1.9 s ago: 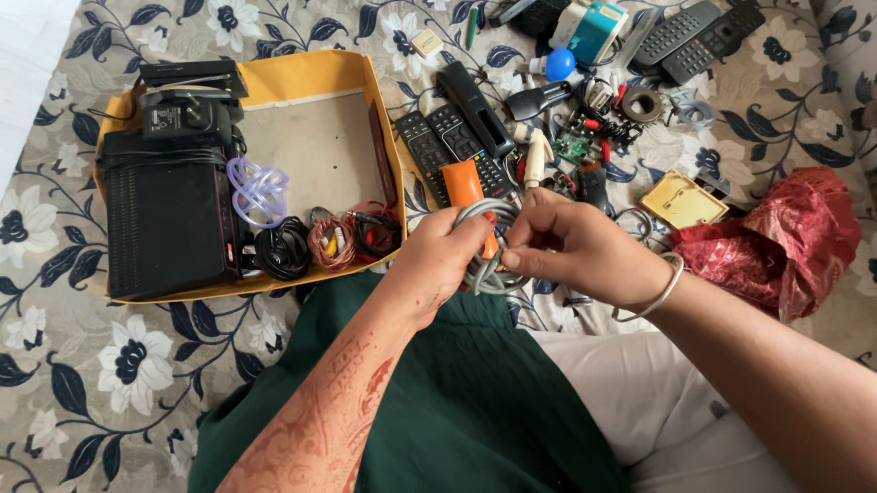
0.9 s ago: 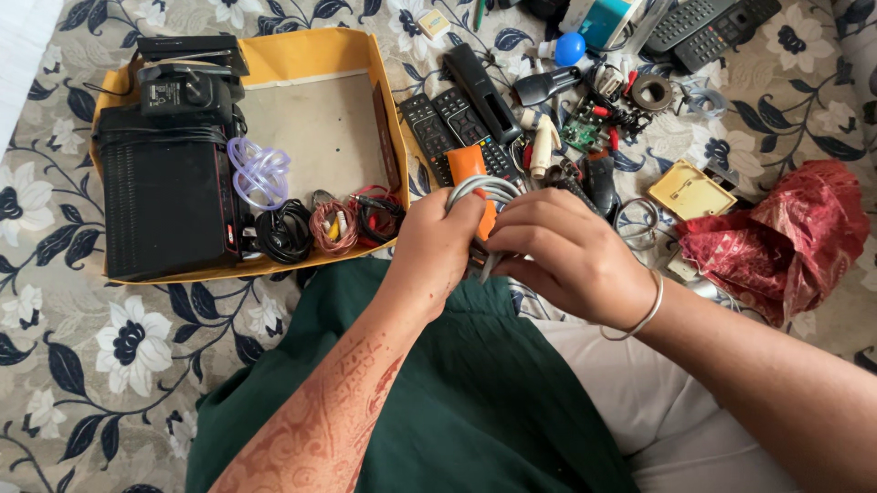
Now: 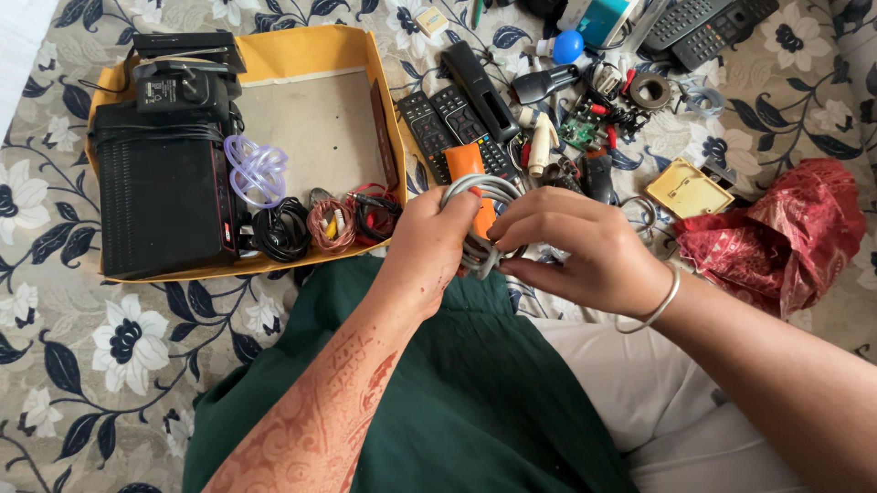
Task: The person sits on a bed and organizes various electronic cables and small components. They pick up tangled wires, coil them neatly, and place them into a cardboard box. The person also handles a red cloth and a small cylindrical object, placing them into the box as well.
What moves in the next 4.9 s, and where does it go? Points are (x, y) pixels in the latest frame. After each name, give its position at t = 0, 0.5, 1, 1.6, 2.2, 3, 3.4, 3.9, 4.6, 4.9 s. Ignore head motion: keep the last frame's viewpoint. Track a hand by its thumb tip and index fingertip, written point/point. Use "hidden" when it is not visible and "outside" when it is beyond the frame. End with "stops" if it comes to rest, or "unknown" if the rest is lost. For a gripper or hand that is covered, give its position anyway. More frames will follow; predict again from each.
coiled grey cable: (485, 222) (486, 218) (484, 214) (498, 221) (501, 223) (479, 190) (426, 171) (448, 180) (448, 181) (457, 181)
left hand: (470, 193)/(480, 213) (474, 193)/(482, 208) (466, 184)/(483, 199) (485, 198)/(496, 208) (496, 197)/(513, 215) (447, 178)/(468, 185) (399, 155)/(417, 165) (421, 156)/(431, 181) (426, 158)/(435, 171) (431, 163)/(438, 173)
right hand: (504, 270)/(510, 243) (504, 258)/(513, 237) (502, 255)/(509, 238) (530, 252)/(531, 239) (533, 223)/(531, 215) (483, 256)/(490, 218) (454, 346)/(461, 330) (565, 189)/(565, 188) (529, 244)/(531, 243) (497, 287)/(482, 287)

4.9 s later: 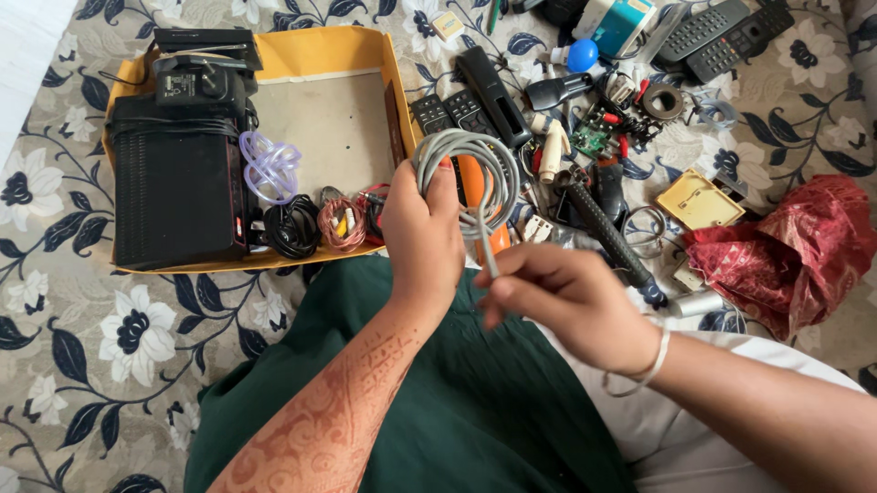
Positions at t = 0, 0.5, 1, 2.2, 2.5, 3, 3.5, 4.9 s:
coiled grey cable: (467, 182) (489, 195) (507, 211) (497, 204) (495, 203) (509, 201) (503, 205) (451, 173)
left hand: (442, 163)/(448, 173) (456, 171)/(475, 178) (483, 183)/(492, 203) (476, 185)/(468, 200) (478, 185)/(468, 201) (492, 197)/(476, 210) (489, 194)/(469, 207) (431, 155)/(439, 174)
right hand: (504, 289)/(489, 288) (489, 261)/(491, 234) (514, 236)/(511, 213) (513, 245)/(506, 227) (528, 231)/(508, 212) (509, 245)/(505, 226) (518, 234)/(521, 217) (553, 241)/(561, 243)

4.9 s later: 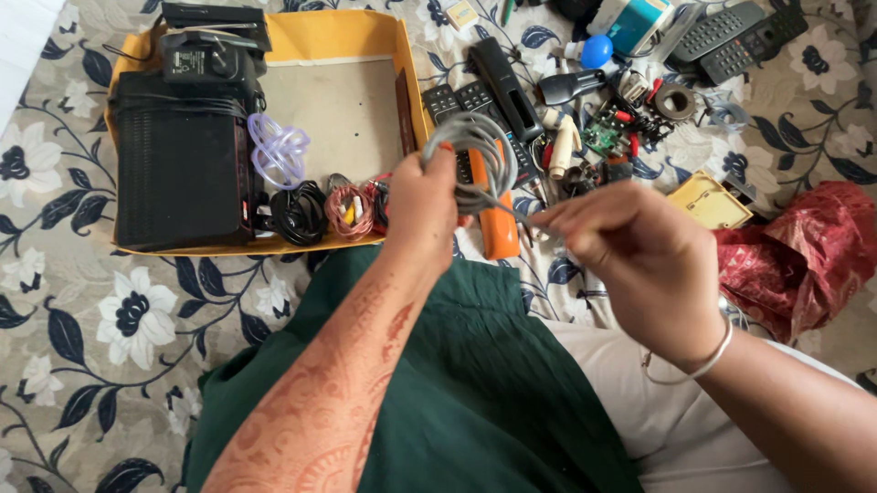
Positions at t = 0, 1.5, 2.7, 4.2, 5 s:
coiled grey cable: (469, 162) (495, 179) (507, 182) (523, 197) (517, 187)
left hand: (447, 142)/(454, 163) (474, 161)/(482, 168) (479, 174)/(490, 183) (515, 184)/(515, 193) (495, 178)/(506, 195)
right hand: (574, 234)/(581, 236) (552, 213)/(558, 207) (503, 240)/(531, 234) (532, 194)/(540, 182) (517, 243)/(513, 236)

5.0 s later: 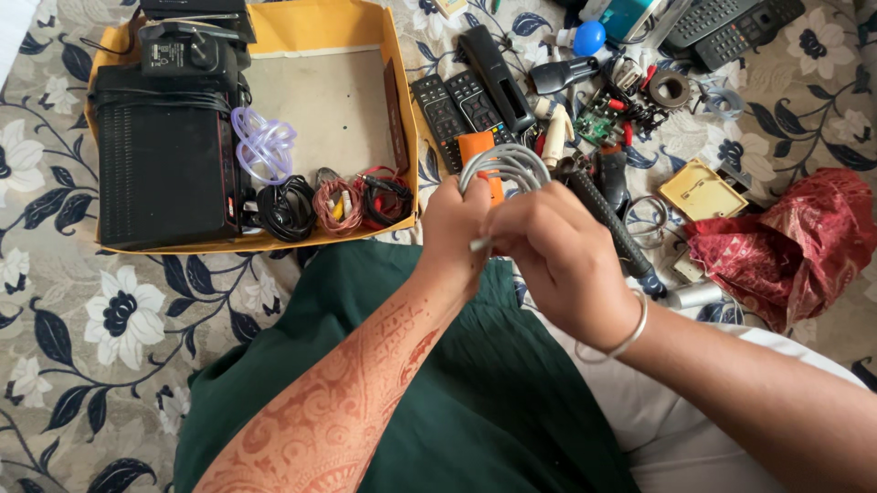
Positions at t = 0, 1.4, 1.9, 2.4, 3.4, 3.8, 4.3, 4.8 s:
coiled grey cable: (504, 178) (508, 169) (527, 172) (504, 169) (511, 170) (508, 172) (481, 154) (489, 156)
left hand: (483, 169)/(494, 186) (475, 147)/(494, 154) (497, 150)/(510, 145) (471, 154)/(483, 160) (480, 165)/(486, 170) (481, 173)/(487, 181) (452, 153)/(463, 156) (463, 161)/(474, 165)
right hand: (503, 235)/(498, 228) (528, 215)/(513, 202) (534, 223)/(527, 198) (550, 224)/(561, 226) (564, 221)/(536, 206) (534, 212)/(515, 195) (543, 218)/(535, 213) (522, 217)/(531, 205)

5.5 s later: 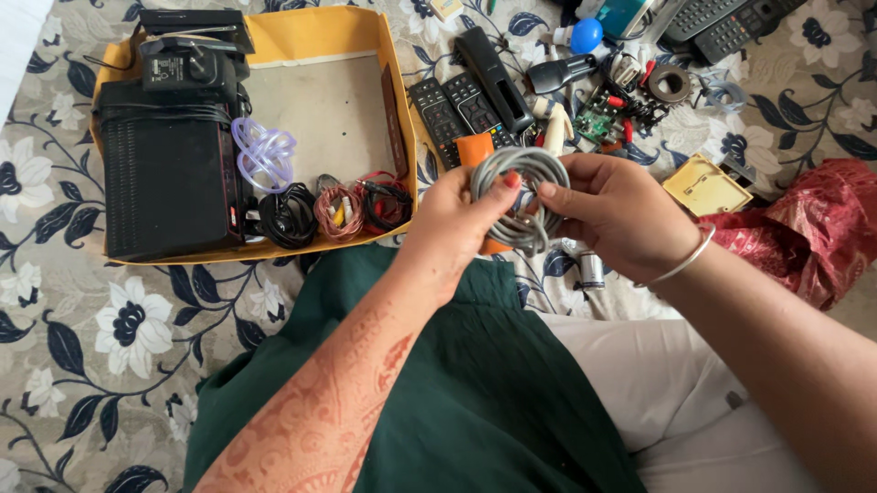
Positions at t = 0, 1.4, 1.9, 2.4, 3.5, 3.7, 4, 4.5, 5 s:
coiled grey cable: (519, 197) (289, 194) (284, 220) (292, 217) (284, 213) stops
left hand: (511, 177)/(512, 185) (286, 166)/(266, 188) (285, 191)/(256, 204) (290, 197)/(266, 200) (253, 175)/(230, 176) (267, 172)/(244, 177) (282, 183)/(267, 185) (351, 123)/(351, 149) (450, 164)/(533, 209)
right hand: (545, 186)/(527, 179) (528, 220)/(521, 220) (515, 231)/(510, 229) (509, 239)/(506, 234) (506, 240)/(521, 235) (511, 231)/(535, 230) (519, 227)/(536, 227) (513, 201)/(525, 169) (506, 215)/(495, 179)

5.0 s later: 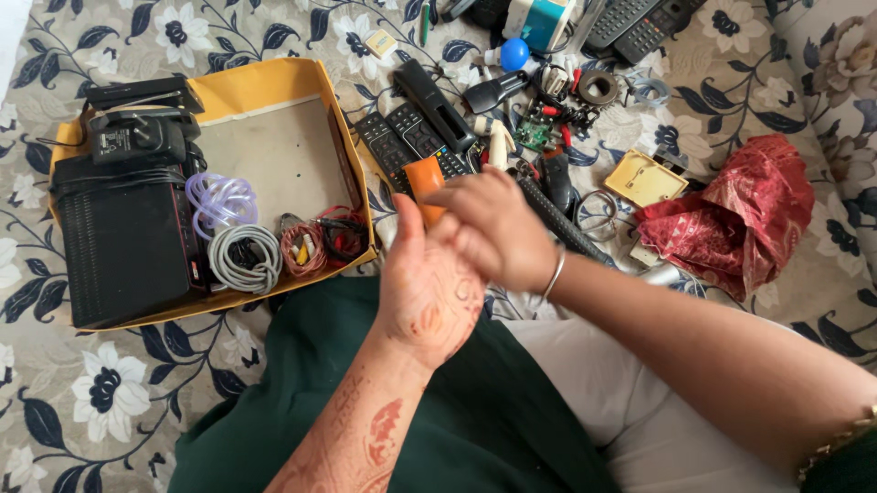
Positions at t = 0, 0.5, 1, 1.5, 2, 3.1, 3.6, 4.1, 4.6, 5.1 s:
black cable bundle with red plug: (569, 114) (569, 114) (569, 114) (569, 114) (569, 114) (491, 167) (467, 193) (456, 197) (264, 222) (318, 210)
left hand: (389, 194)/(478, 225) (393, 190)/(493, 200) (399, 197)/(437, 204) (413, 207)/(428, 218) (431, 206)/(396, 241) (418, 191)/(427, 189) (432, 198)/(433, 188) (430, 196)/(434, 193) (244, 221)/(237, 224) (318, 221)/(296, 229)
right hand: (449, 235)/(439, 201) (450, 238)/(437, 202) (556, 135)/(564, 139) (680, 106)/(672, 121) (636, 113)/(648, 123) (525, 150)/(511, 145) (496, 175)/(477, 161) (477, 203)/(470, 184) (487, 194)/(486, 179) (483, 195)/(485, 186)

